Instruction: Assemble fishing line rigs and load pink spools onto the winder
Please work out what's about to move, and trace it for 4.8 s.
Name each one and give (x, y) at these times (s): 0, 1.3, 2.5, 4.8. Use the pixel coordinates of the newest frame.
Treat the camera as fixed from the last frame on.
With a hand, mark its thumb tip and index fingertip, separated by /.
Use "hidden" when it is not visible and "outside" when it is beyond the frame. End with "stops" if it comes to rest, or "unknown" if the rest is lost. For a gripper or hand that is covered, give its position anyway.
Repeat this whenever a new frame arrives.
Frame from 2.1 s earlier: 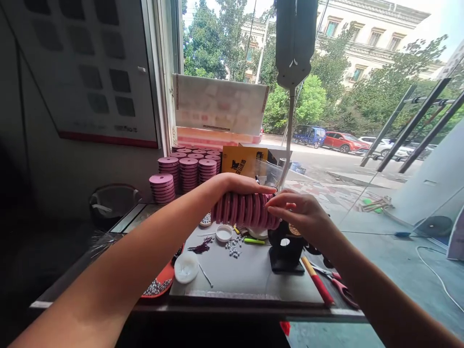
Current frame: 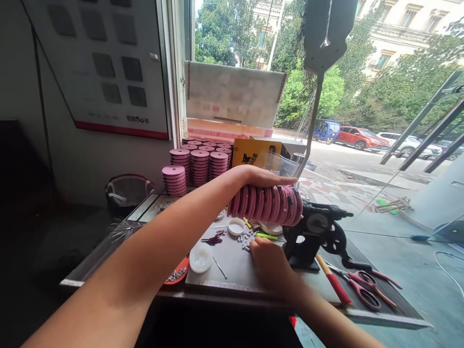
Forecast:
right hand: (256, 254)/(251, 262) (278, 203)/(274, 206) (264, 235)/(260, 243) (272, 210)/(271, 220)

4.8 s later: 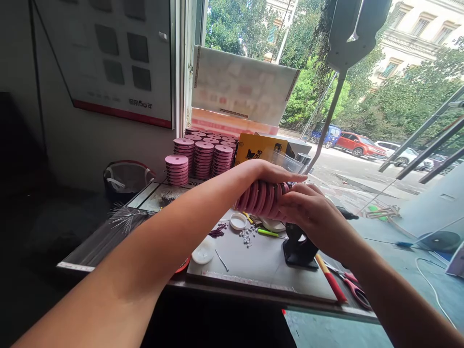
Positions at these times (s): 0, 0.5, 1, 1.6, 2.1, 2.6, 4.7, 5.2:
right hand: (283, 205)/(281, 215) (283, 207)/(281, 215) (270, 223)/(267, 231) (258, 248)/(256, 257) (280, 198)/(276, 201) (275, 199)/(271, 204) (255, 232)/(253, 237) (251, 243)/(245, 248)

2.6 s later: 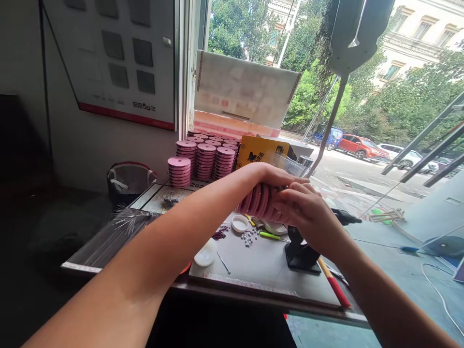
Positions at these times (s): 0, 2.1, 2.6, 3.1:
right hand: (278, 202)/(274, 207) (258, 234)/(255, 239) (253, 246)/(247, 250) (250, 241)/(246, 243)

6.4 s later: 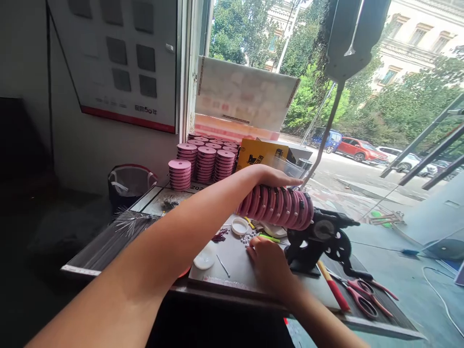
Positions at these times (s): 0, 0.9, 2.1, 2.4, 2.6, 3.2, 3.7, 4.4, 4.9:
right hand: (252, 247)/(250, 252) (312, 220)/(307, 223) (309, 218)/(303, 222) (310, 219)/(304, 225) (309, 220)/(305, 227) (307, 223)/(305, 229) (275, 243)/(271, 247) (262, 243)/(260, 250) (256, 205)/(251, 212)

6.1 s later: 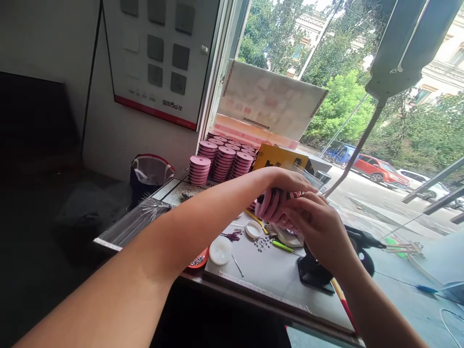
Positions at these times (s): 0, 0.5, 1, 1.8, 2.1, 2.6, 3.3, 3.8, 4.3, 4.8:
left hand: (319, 193)/(312, 202) (317, 195)/(310, 201) (317, 196)/(315, 205) (329, 198)/(318, 201) (327, 197)/(317, 201) (319, 187)/(313, 193) (319, 191)/(314, 194) (321, 187)/(309, 198) stops
right hand: (286, 207)/(281, 210) (283, 208)/(277, 210) (290, 209)/(285, 210) (285, 219)/(279, 220) (282, 218)/(277, 220) (284, 208)/(283, 218) (280, 212)/(280, 217) (279, 225)/(279, 232) (267, 246)/(261, 255) (290, 226)/(284, 231)

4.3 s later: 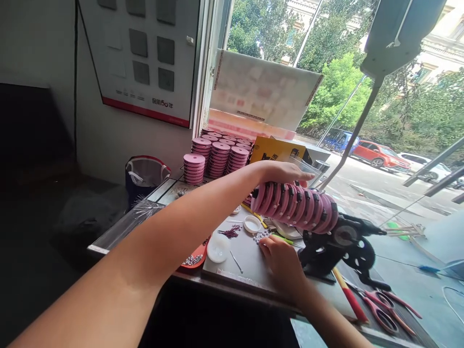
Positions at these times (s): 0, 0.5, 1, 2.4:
right hand: (265, 242)/(259, 251) (283, 222)/(278, 228) (269, 203)/(264, 209) (269, 207)/(273, 215)

